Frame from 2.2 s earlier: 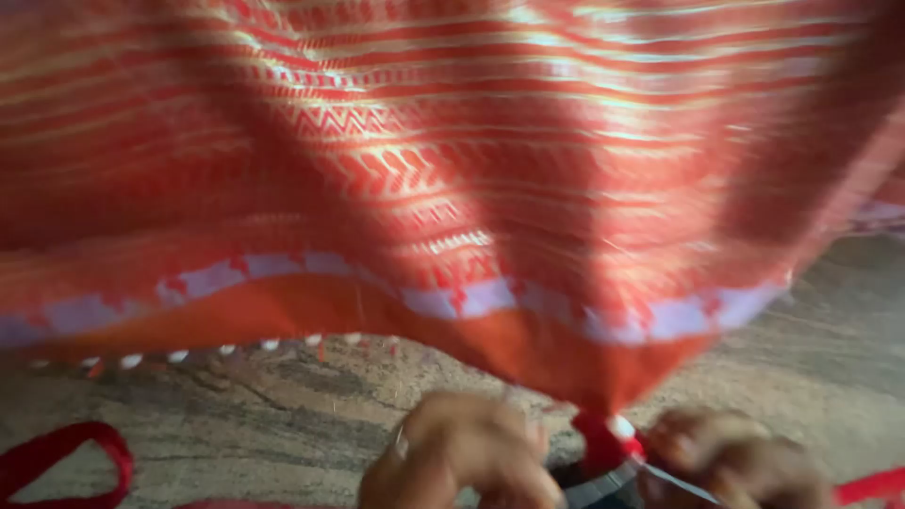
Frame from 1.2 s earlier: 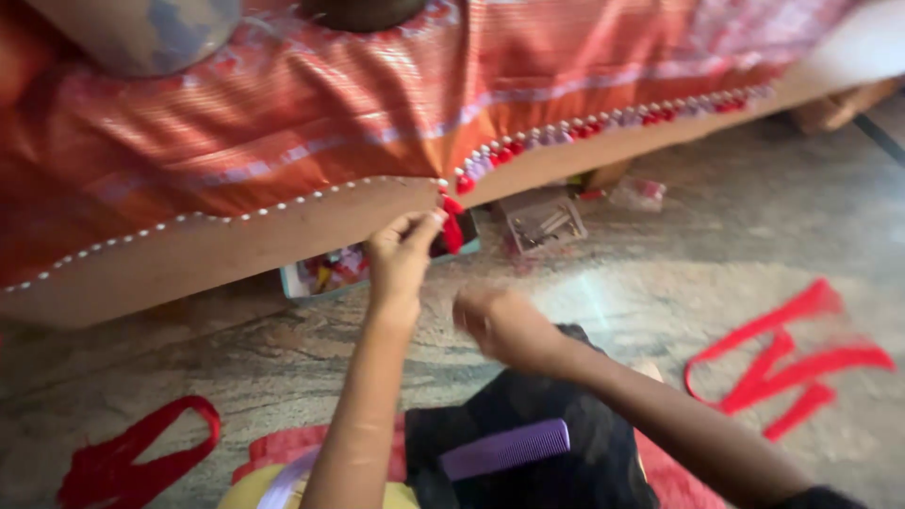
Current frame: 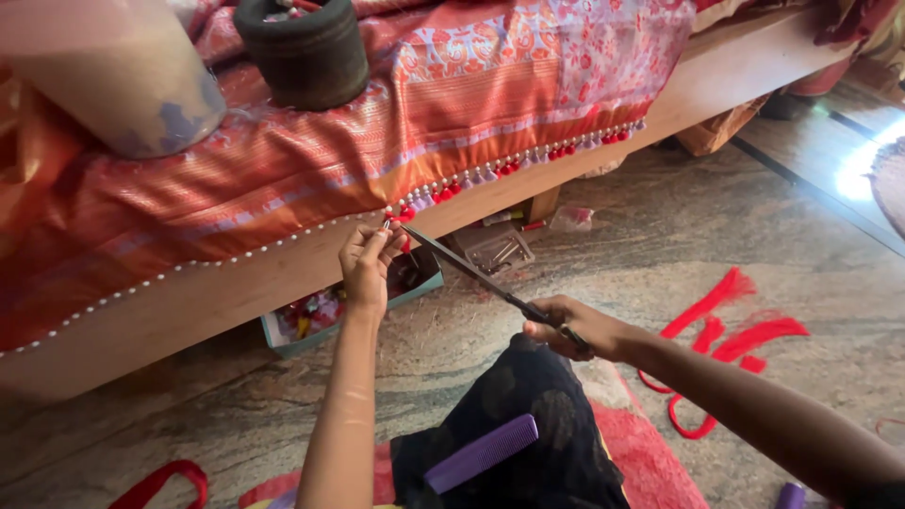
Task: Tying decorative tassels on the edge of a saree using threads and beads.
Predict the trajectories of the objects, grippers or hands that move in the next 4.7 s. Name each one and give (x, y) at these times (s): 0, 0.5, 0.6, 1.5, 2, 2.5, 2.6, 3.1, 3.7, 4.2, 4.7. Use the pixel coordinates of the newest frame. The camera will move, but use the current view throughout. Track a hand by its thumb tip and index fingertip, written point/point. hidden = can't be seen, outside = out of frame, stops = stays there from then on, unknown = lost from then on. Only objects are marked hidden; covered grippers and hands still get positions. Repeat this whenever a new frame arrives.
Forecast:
orange patterned silk saree: (353, 141) (355, 146) (358, 147) (368, 145) (377, 144) (377, 147) (379, 146) (380, 146) (375, 142) (377, 137) (385, 138)
large black-handled scissors: (509, 298) (494, 280) (495, 279) (510, 299) (522, 292) (539, 282) (540, 276) (534, 249) (527, 244) (522, 233) (545, 249)
short red thread bundle with needle: (402, 238) (400, 246) (402, 248) (406, 237) (412, 252) (414, 256) (414, 253) (417, 250) (415, 271) (414, 271) (421, 253)
left hand: (381, 231)/(381, 237) (380, 234)/(380, 244) (381, 235)/(381, 244) (394, 246)/(387, 224) (400, 237)/(402, 229) (398, 236)/(410, 229) (397, 233)/(411, 227) (405, 227)/(419, 224) (409, 244)/(425, 246) (409, 248)/(423, 248) (408, 236)/(421, 222)
right hand: (525, 330)/(541, 340) (509, 293)/(524, 308) (508, 295)/(518, 310) (537, 317)/(568, 327) (550, 312)/(576, 323) (566, 306)/(590, 315) (565, 300)/(587, 310) (561, 292)/(596, 269) (558, 291)/(584, 260) (554, 277)/(564, 238) (583, 289)/(596, 258)

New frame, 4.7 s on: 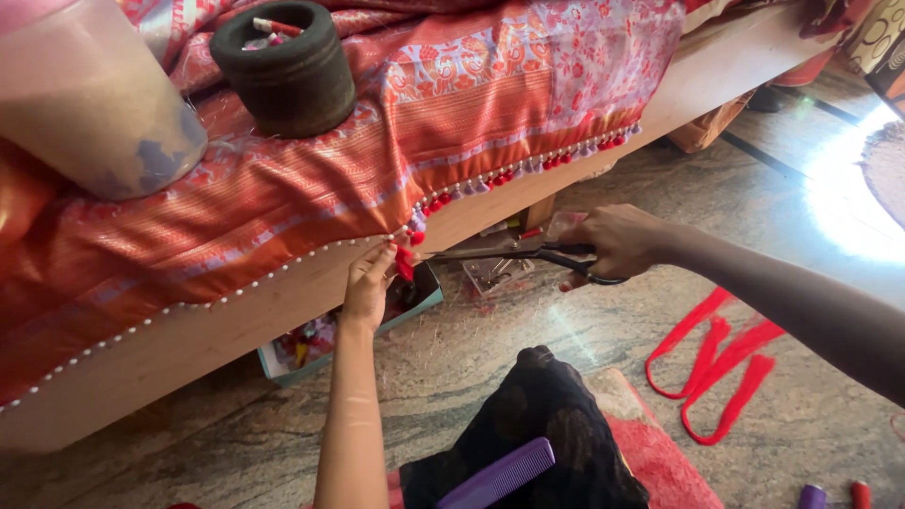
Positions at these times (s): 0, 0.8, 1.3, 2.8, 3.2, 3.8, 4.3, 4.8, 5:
orange patterned silk saree: (353, 158) (351, 147) (351, 153) (335, 161) (335, 161) (335, 161) (326, 184) (336, 181) (343, 178)
large black-handled scissors: (526, 254) (500, 231) (490, 238) (592, 412) hidden hidden hidden hidden hidden
short red thread bundle with needle: (404, 264) (404, 275) (404, 279) (397, 317) (404, 333) (493, 405) stops
left hand: (391, 248)/(403, 233) (395, 250)/(411, 252) (396, 254)/(410, 254) (383, 300)/(391, 296) (387, 318)/(395, 313) (337, 337)/(330, 339) (362, 279)/(371, 263) (390, 260)/(400, 253) (395, 253)/(401, 244)
right hand: (565, 294)/(577, 261) (536, 273)/(543, 234) (518, 276)/(542, 239) (595, 420)/(581, 418) (460, 394)/(465, 353) (566, 450)/(581, 448) (576, 174)/(549, 184) (655, 127)/(641, 123) (672, 112)/(658, 110)

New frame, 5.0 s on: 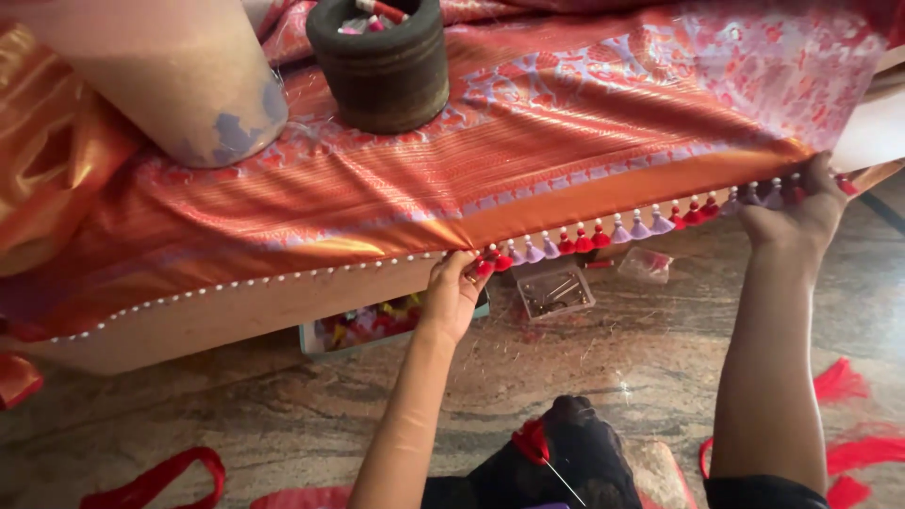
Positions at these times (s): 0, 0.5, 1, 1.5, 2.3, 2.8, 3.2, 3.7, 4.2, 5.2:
orange patterned silk saree: (438, 167) (448, 164) (457, 168) (450, 150) (454, 174) (320, 171) (320, 171) (320, 171) (320, 171) (420, 170)
short red thread bundle with needle: (532, 441) (532, 441) (532, 441) (532, 441) (532, 441) (542, 401) (530, 419) (528, 420) (541, 411) (507, 323)
left hand: (469, 252)/(477, 244) (486, 248)/(481, 236) (466, 245)/(473, 241) (483, 241)/(489, 229) (424, 274)/(476, 257) (452, 390)/(462, 382) (492, 418)/(495, 407) (522, 426)/(518, 407) (485, 447)/(475, 431) (438, 244)/(437, 237)
right hand: (835, 154)/(814, 148) (840, 150)/(819, 140) (861, 141)/(835, 130) (866, 132)/(841, 125) (801, 173)/(790, 174) (562, 452)/(578, 447) (591, 416)/(597, 415) (572, 435)/(579, 437) (614, 404)/(605, 397) (525, 275)/(520, 270)

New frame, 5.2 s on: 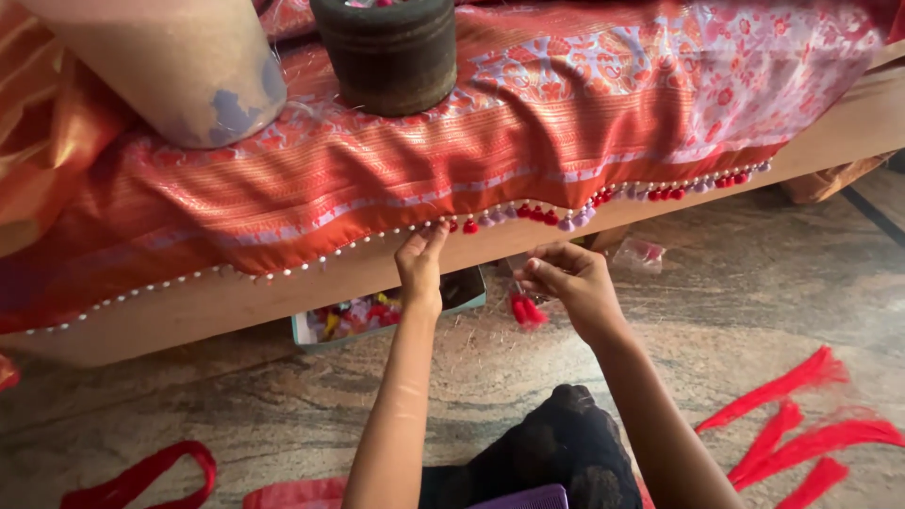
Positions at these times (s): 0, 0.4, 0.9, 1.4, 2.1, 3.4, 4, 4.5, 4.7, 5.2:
orange patterned silk saree: (431, 148) (424, 149) (412, 144) (418, 146) (414, 146) (421, 186) (420, 181) (428, 187) (419, 187) (421, 183)
short red thread bundle with needle: (526, 310) (475, 283) (453, 269) (460, 266) (468, 263) (461, 313) (461, 307) (465, 290) (456, 286) (452, 290)
left hand: (444, 230)/(442, 222) (447, 249)/(449, 250) (453, 255)/(452, 255) (456, 253)/(455, 254) (473, 241)/(470, 212) (470, 254)/(488, 258) (467, 238)/(485, 242) (467, 251)/(484, 262) (462, 262)/(473, 251) (457, 268)/(471, 273)
right hand: (537, 261)/(531, 257) (475, 258)/(472, 250) (464, 245)/(459, 238) (468, 245)/(464, 238) (480, 226)/(479, 223) (491, 221)/(490, 215) (475, 225)/(474, 218) (497, 198)/(492, 190) (488, 198)/(486, 190) (482, 209)/(484, 205)

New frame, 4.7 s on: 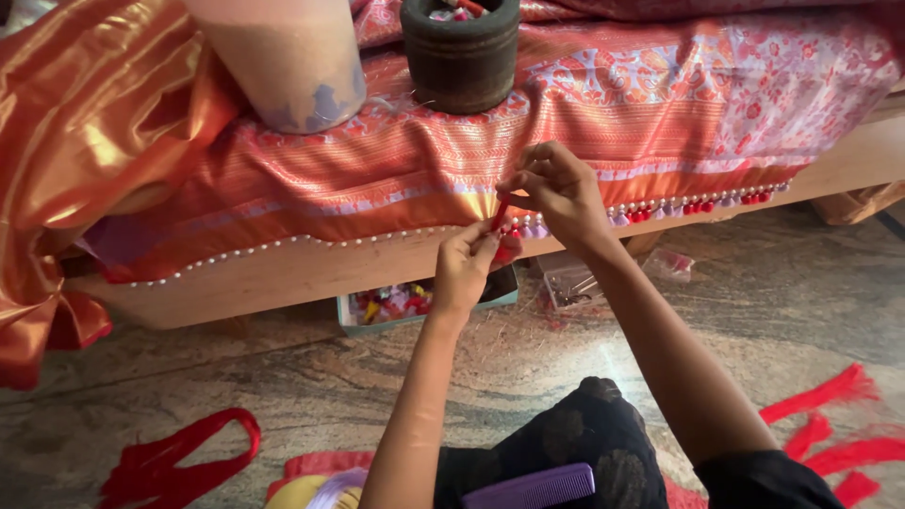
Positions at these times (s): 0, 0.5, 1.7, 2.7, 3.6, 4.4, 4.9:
short red thread bundle with needle: (501, 226) (496, 233) (486, 225) (485, 251) stops
left hand: (495, 233)/(506, 223) (489, 240)/(502, 247) (480, 243)/(495, 253) (483, 249)/(494, 253) (470, 237)/(483, 235) (477, 244)/(484, 240) (481, 245)/(493, 249)
right hand: (523, 173)/(522, 166) (517, 183)/(519, 179) (509, 175)/(508, 171) (494, 319)/(476, 309) (491, 261)/(478, 271) (517, 281)/(508, 293) (492, 299)/(484, 308)

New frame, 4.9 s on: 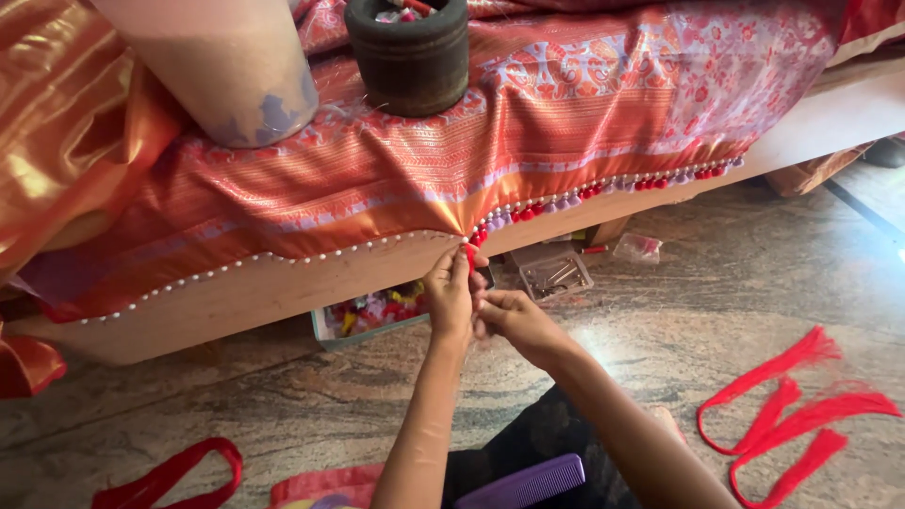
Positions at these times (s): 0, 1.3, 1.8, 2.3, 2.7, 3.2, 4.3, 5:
purple plastic comb: (522, 482) (522, 482) (519, 477) (556, 266) (539, 240) (533, 267) (530, 316) (548, 399)
left hand: (462, 249)/(475, 252) (462, 237)/(473, 235) (456, 237)/(471, 238) (454, 234)/(467, 234) (453, 236)/(467, 236) (451, 237)/(463, 238) (446, 246)/(461, 250) (458, 257)/(452, 253)
right hand: (478, 303)/(472, 314) (467, 254)/(457, 261) (499, 485)/(500, 468) (532, 280)/(506, 273) (517, 268)/(494, 247) (533, 276)/(521, 260) (508, 311)/(502, 314) (455, 243)/(446, 250)

